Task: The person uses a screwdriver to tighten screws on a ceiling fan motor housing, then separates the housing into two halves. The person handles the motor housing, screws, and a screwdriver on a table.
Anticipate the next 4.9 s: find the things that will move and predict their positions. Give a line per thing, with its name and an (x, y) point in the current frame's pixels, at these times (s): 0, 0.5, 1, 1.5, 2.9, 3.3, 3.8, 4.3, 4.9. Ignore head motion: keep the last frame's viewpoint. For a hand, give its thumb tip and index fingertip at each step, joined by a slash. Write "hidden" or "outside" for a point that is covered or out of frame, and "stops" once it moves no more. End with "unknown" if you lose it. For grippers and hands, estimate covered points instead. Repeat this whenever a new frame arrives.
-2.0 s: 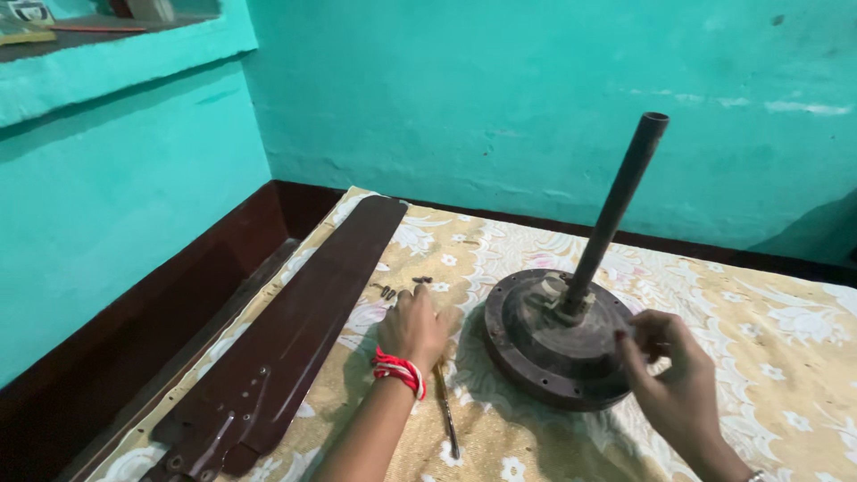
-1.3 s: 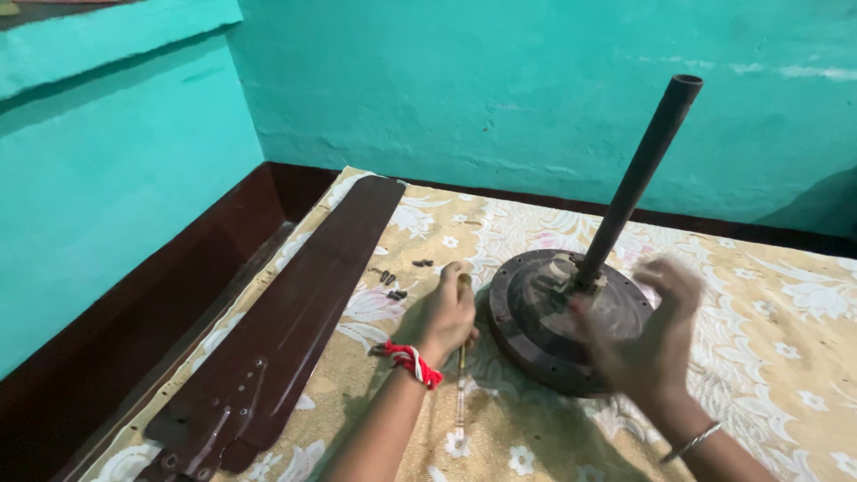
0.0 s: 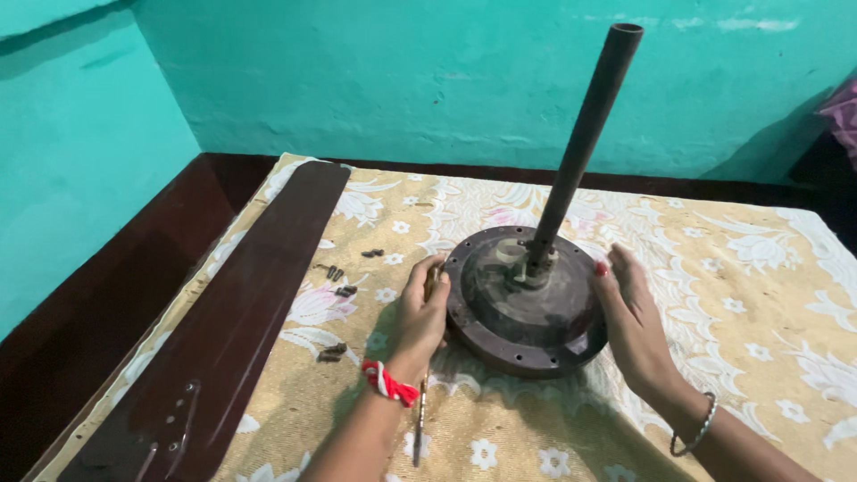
ceiling fan motor housing with downrod: (528, 289) (526, 292) (533, 297) (521, 298) (542, 302) (542, 299) (532, 307) (532, 305) (537, 313)
yellow-handled screwdriver: (424, 375) (424, 375) (424, 375) (389, 311) (439, 247) (462, 230) (459, 213) (465, 205) (472, 260)
left hand: (450, 278)/(447, 264) (477, 358)/(450, 251) (478, 359)/(449, 237) (411, 261)/(413, 254) (434, 225)/(420, 148) (491, 206)/(467, 147) (487, 196)/(474, 125) (495, 185)/(472, 124) (504, 144)/(511, 112)
right hand: (601, 275)/(609, 249) (620, 298)/(601, 260) (642, 292)/(599, 266) (531, 322)/(535, 301) (462, 354)/(468, 320) (463, 354)/(469, 323) (547, 250)/(582, 203) (522, 256)/(528, 257) (524, 261)/(528, 257)

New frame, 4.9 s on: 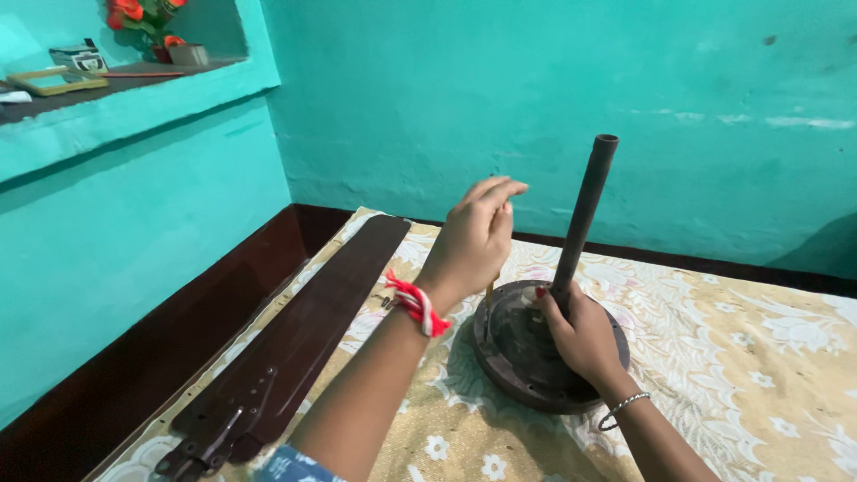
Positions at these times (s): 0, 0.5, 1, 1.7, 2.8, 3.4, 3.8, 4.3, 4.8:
yellow-handled screwdriver: (491, 274) (512, 242) (508, 233) (504, 234) (498, 229) (508, 232) (512, 231) (494, 240) (506, 238)
left hand: (519, 199)/(526, 178) (533, 220)/(546, 175) (530, 233)/(528, 182) (518, 238)/(517, 185) (519, 225)/(523, 184) (520, 234)/(536, 183) (523, 233)/(534, 186) (517, 237)/(513, 188) (524, 213)/(527, 181)

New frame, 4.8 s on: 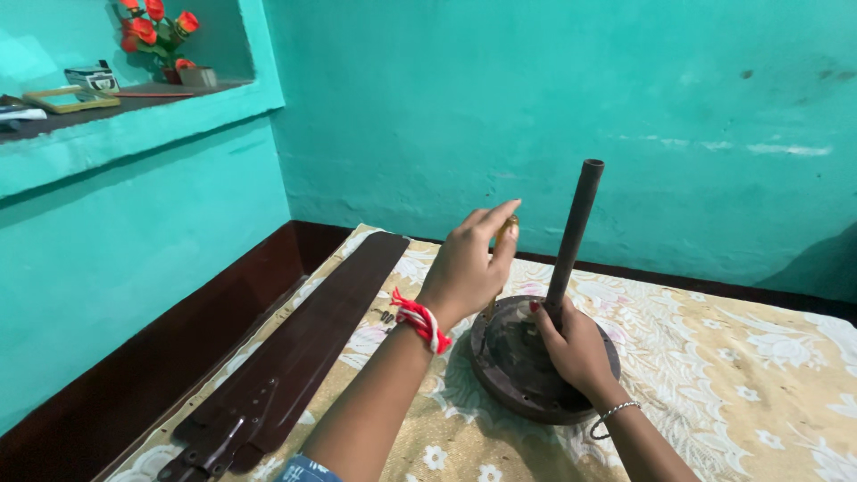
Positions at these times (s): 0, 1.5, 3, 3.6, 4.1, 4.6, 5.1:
left hand: (518, 231)/(520, 201) (526, 255)/(524, 208) (512, 252)/(518, 189) (513, 252)/(510, 206) (512, 256)/(521, 199) (514, 253)/(512, 208) (516, 264)/(522, 208)

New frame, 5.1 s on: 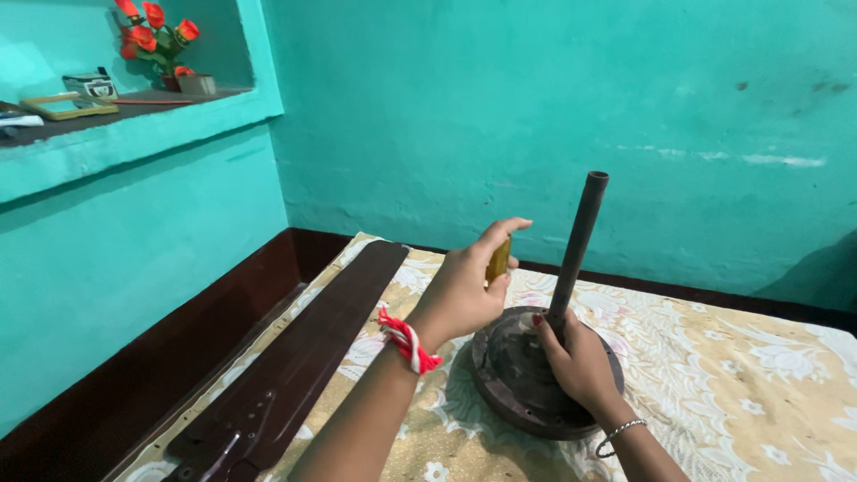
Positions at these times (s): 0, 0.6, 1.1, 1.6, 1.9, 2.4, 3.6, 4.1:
left hand: (517, 278)/(524, 221) (518, 262)/(508, 226) (512, 255)/(513, 208) (519, 274)/(512, 212) (514, 274)/(523, 218) (513, 261)/(502, 222) (500, 265)/(491, 206) (509, 268)/(501, 212)

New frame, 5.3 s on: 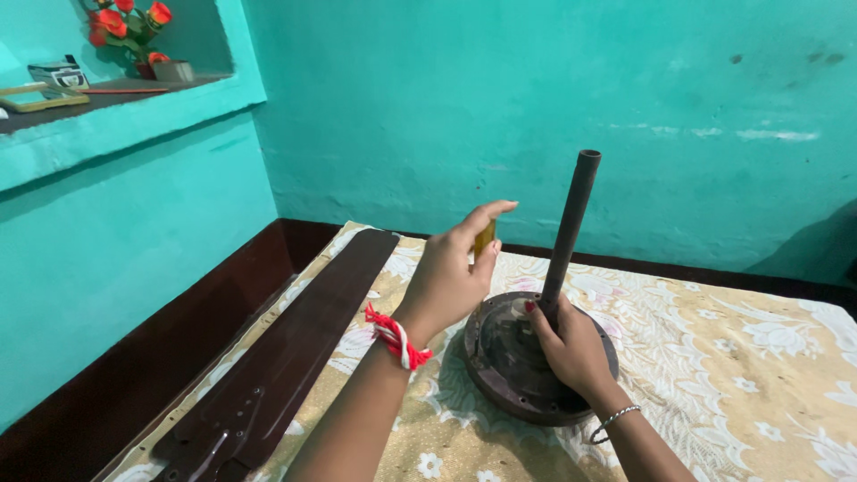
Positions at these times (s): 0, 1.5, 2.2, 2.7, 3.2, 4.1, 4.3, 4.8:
yellow-handled screwdriver: (482, 249) (489, 261) (502, 259) (484, 259) (499, 269) (487, 260) (489, 258) (474, 233)
left hand: (505, 242)/(511, 197) (521, 257)/(508, 214) (513, 267)/(529, 209) (506, 261)/(503, 203) (522, 267)/(514, 223) (509, 256)/(502, 208) (510, 259)/(505, 208) (504, 219)/(483, 159)

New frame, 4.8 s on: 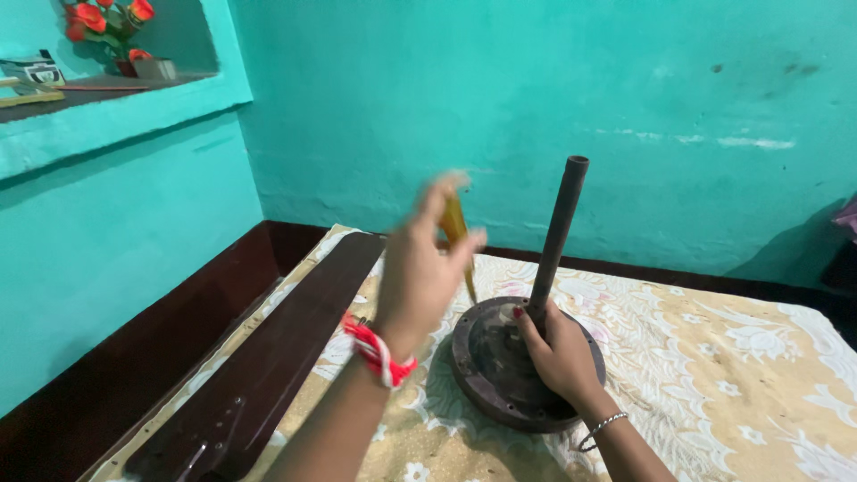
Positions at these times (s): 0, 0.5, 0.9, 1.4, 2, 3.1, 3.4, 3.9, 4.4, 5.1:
yellow-handled screwdriver: (459, 241) (406, 268) (407, 280) (415, 293) (376, 286) (371, 352) (400, 384) (415, 366) stops
small dark screw: hidden hidden hidden hidden (435, 338) (396, 351) (379, 359) (350, 373) stops
left hand: (490, 226)/(468, 166) (434, 247)/(407, 196) (431, 272)/(410, 226) (440, 289)/(431, 246) (402, 268)/(371, 214) (390, 323)/(378, 302) (424, 340)/(413, 332) (463, 316)/(461, 303) (470, 312)/(462, 299) (516, 430)/(474, 312)
right hand: (520, 313)/(529, 313) (534, 315)/(561, 290) (468, 364)/(461, 352) (477, 363)/(472, 363) (445, 346)/(434, 338) (401, 356)/(390, 339) (518, 330)/(536, 307) (610, 333)/(582, 319) (637, 337)/(591, 324) (555, 440)/(594, 322)

